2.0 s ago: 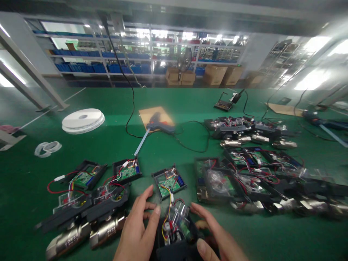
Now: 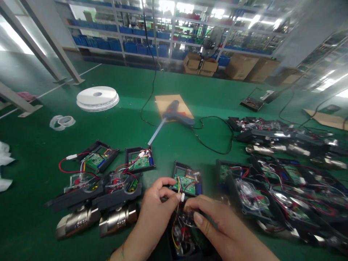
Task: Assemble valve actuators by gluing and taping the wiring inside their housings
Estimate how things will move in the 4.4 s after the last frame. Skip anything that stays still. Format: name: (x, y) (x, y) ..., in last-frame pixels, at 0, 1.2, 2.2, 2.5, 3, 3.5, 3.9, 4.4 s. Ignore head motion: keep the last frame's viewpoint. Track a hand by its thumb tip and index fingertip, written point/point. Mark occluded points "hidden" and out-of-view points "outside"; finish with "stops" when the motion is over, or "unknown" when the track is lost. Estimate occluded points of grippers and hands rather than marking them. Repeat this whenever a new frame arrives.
black valve actuator housing: (188, 238) outside outside outside outside outside outside outside
black lid with green circuit board: (187, 181) (196, 183) (187, 187) (185, 192) (192, 194) stops
clear plastic cover: (189, 217) outside outside outside outside outside outside outside
left hand: (181, 194)/(174, 184) (194, 200)/(186, 189) (189, 220)/(195, 198) (193, 224)/(204, 207) (191, 224)/(203, 206) (196, 220)/(207, 205) (196, 223)/(209, 208) (194, 222)/(208, 207)
right hand: (191, 212)/(179, 211) (212, 245)/(197, 236) (214, 247)/(198, 236) (215, 242)/(197, 234) (222, 225)/(199, 224) (221, 260)/(206, 233) outside/(207, 239) outside/(202, 232)

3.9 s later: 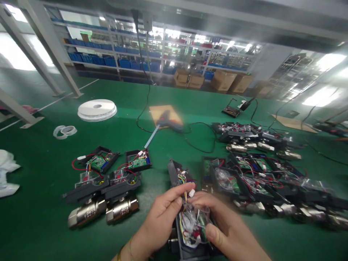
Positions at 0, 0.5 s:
right hand: (206, 227)/(192, 207) (199, 218)/(189, 203)

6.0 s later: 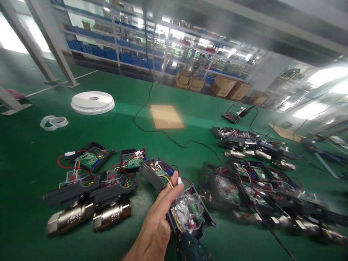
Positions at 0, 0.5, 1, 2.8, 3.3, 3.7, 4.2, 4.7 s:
black valve actuator housing: (189, 215) (188, 214) (192, 214) (190, 215) (191, 217) (191, 219) (192, 221) (190, 223)
black lid with green circuit board: (158, 174) (158, 173) (170, 176) (164, 174) (166, 173) (168, 172) stops
clear plastic cover: (190, 205) (190, 205) (190, 205) (190, 205) (190, 207) (191, 209) (191, 211) (189, 217)
blue hot glue gun: hidden hidden (258, 236) hidden (175, 114) (172, 118) (175, 122) (175, 122)
left hand: (169, 213)/(184, 187) (167, 201)/(182, 184) (157, 199)/(180, 182) (173, 191)/(181, 179) unknown

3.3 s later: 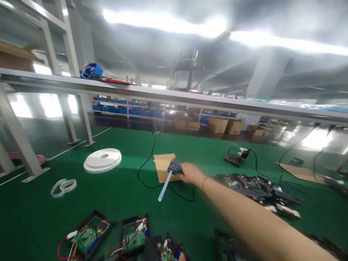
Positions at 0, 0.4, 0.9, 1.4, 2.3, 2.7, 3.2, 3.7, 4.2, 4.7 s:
black lid with green circuit board: (172, 260) (173, 258) (175, 255) (175, 254) (167, 247) outside outside hidden hidden hidden
right hand: (177, 174)/(178, 169) (174, 176)/(174, 170) outside outside outside outside outside outside outside outside

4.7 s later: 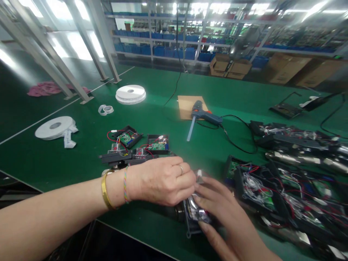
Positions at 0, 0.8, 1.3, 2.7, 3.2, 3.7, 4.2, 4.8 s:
black valve actuator housing: (199, 212) (208, 222) (199, 220) (205, 220) (204, 227) (204, 223) (206, 220) (209, 209)
black lid with green circuit board: hidden (194, 178) (197, 180) (199, 179) (200, 182) (203, 182) (206, 182) (209, 177)
clear plastic cover: (198, 207) (204, 217) (192, 215) (201, 219) (199, 225) (198, 218) (199, 217) (204, 205)
left hand: (193, 186)/(185, 186) (204, 206)/(198, 198) (189, 206)/(179, 194) (202, 214)/(202, 202) (199, 211)/(196, 201) (201, 205)/(189, 193) (207, 205)/(197, 193) (213, 198)/(205, 200)
right hand: (206, 218)/(193, 202) (209, 232)/(212, 201) (208, 233)/(215, 197) (210, 211)/(203, 192) (214, 217)/(202, 198) (210, 228)/(206, 197) (209, 231)/(211, 196) (208, 211)/(205, 189)

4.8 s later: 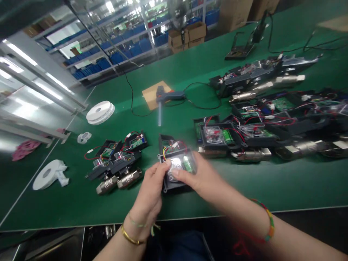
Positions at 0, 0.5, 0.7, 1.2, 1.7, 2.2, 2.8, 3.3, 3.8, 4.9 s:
black valve actuator housing: (179, 170) (177, 169) (177, 169) (176, 168) (177, 169) (178, 169) (179, 179) stops
clear plastic cover: (175, 169) (173, 169) (173, 169) (173, 168) (174, 169) (174, 169) (175, 181) (176, 179) stops
left hand: (174, 159)/(177, 165) (169, 158)/(175, 168) (169, 161)/(175, 166) (169, 161)/(173, 168) (169, 160)/(175, 162) (169, 161)/(175, 162) (169, 172)/(172, 165) (167, 173)/(166, 168) (174, 182)/(175, 169) (177, 183)/(177, 171)
right hand: (173, 171)/(179, 156) (170, 167)/(177, 156) (171, 168)/(178, 157) (171, 169)/(179, 156) (176, 161)/(176, 155) (179, 167)/(178, 158) (179, 168)/(179, 163) (180, 167)/(179, 163) (181, 167)/(183, 164) (179, 164)/(185, 162)

